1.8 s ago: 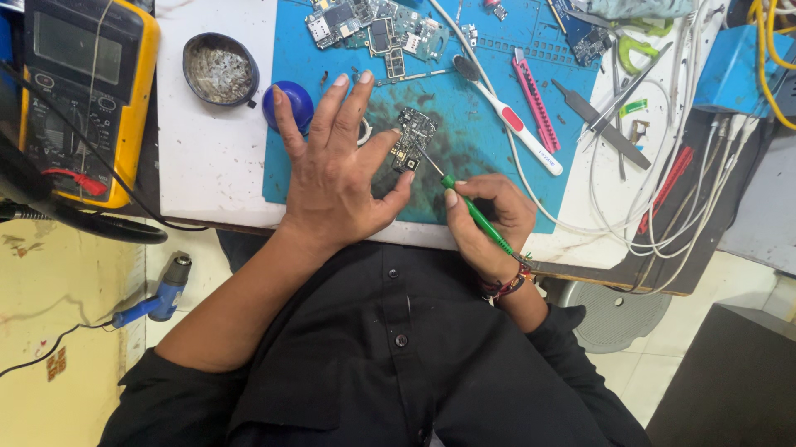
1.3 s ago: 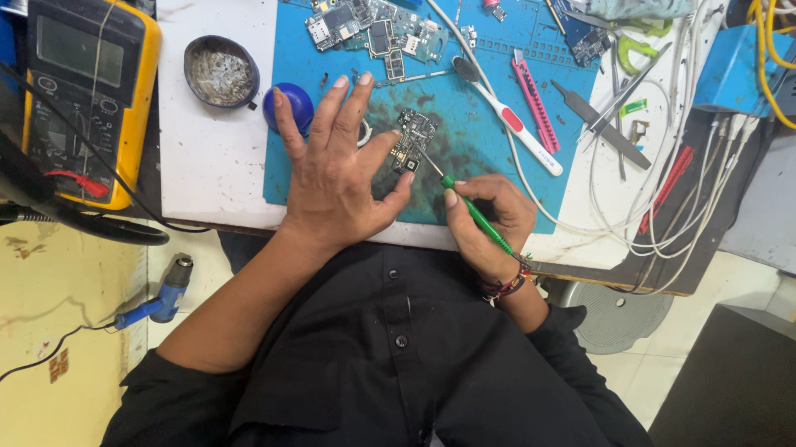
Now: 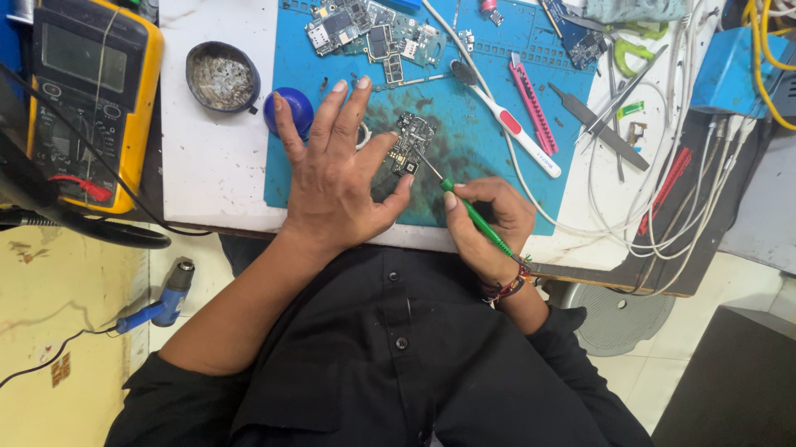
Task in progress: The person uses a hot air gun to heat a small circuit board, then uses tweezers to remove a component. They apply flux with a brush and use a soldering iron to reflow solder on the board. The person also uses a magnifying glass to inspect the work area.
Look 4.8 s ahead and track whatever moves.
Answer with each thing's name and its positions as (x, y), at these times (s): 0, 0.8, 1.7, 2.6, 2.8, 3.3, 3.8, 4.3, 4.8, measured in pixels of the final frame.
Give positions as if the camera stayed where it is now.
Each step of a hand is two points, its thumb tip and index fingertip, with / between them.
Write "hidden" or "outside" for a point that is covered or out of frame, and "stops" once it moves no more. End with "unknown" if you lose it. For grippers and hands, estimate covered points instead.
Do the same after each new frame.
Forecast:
green-handled precision screwdriver: (471, 211) (474, 210) (472, 211) (473, 209) (472, 209) (472, 209) (474, 212) (498, 245) outside
small black circuit board: (412, 143) (411, 142) (410, 143) (410, 141) (410, 142) (410, 141) (410, 147) (405, 169) (402, 174)
left hand: (409, 178)/(389, 143) (409, 179)/(389, 142) (409, 177)/(388, 142) (409, 177)/(388, 143) (408, 177)/(389, 142) (408, 177)/(390, 142) (409, 180)/(389, 144) (407, 191)/(386, 148) (406, 194)/(381, 153)
right hand: (453, 194)/(462, 188) (454, 193)/(463, 187) (453, 193)/(462, 188) (453, 192)/(462, 187) (453, 193)/(462, 187) (453, 194)/(462, 188) (454, 192)/(462, 189) (482, 219)/(487, 216) outside

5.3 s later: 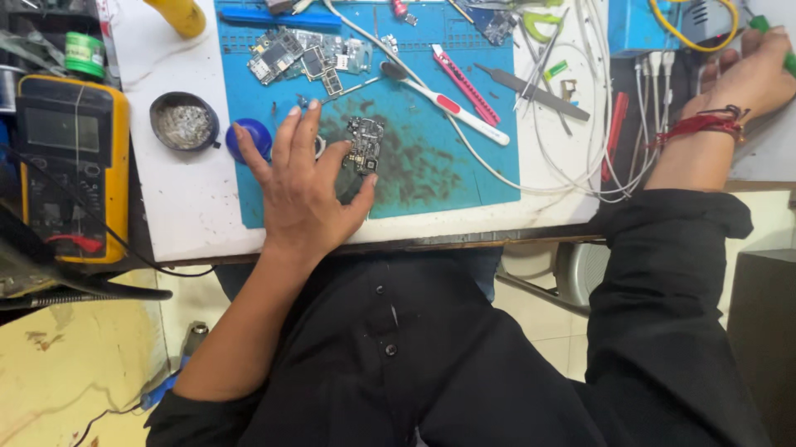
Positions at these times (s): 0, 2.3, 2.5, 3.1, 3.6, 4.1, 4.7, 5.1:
gray soldering iron: hidden hidden (270, 186) (491, 181) (476, 208) (445, 188) (439, 194) (439, 194)
left hand: (373, 176)/(344, 146) outside (309, 237)/(313, 230) (353, 282)/(369, 274) (357, 172)/(339, 151) (367, 173)/(336, 147) stops
right hand: (782, 30)/(756, 29) (409, 197)/(414, 189) (386, 215)/(405, 189) (459, 157)/(466, 156) (454, 188)/(449, 180) (407, 167)/(416, 158) (402, 177)/(407, 168) (401, 176)/(406, 168)

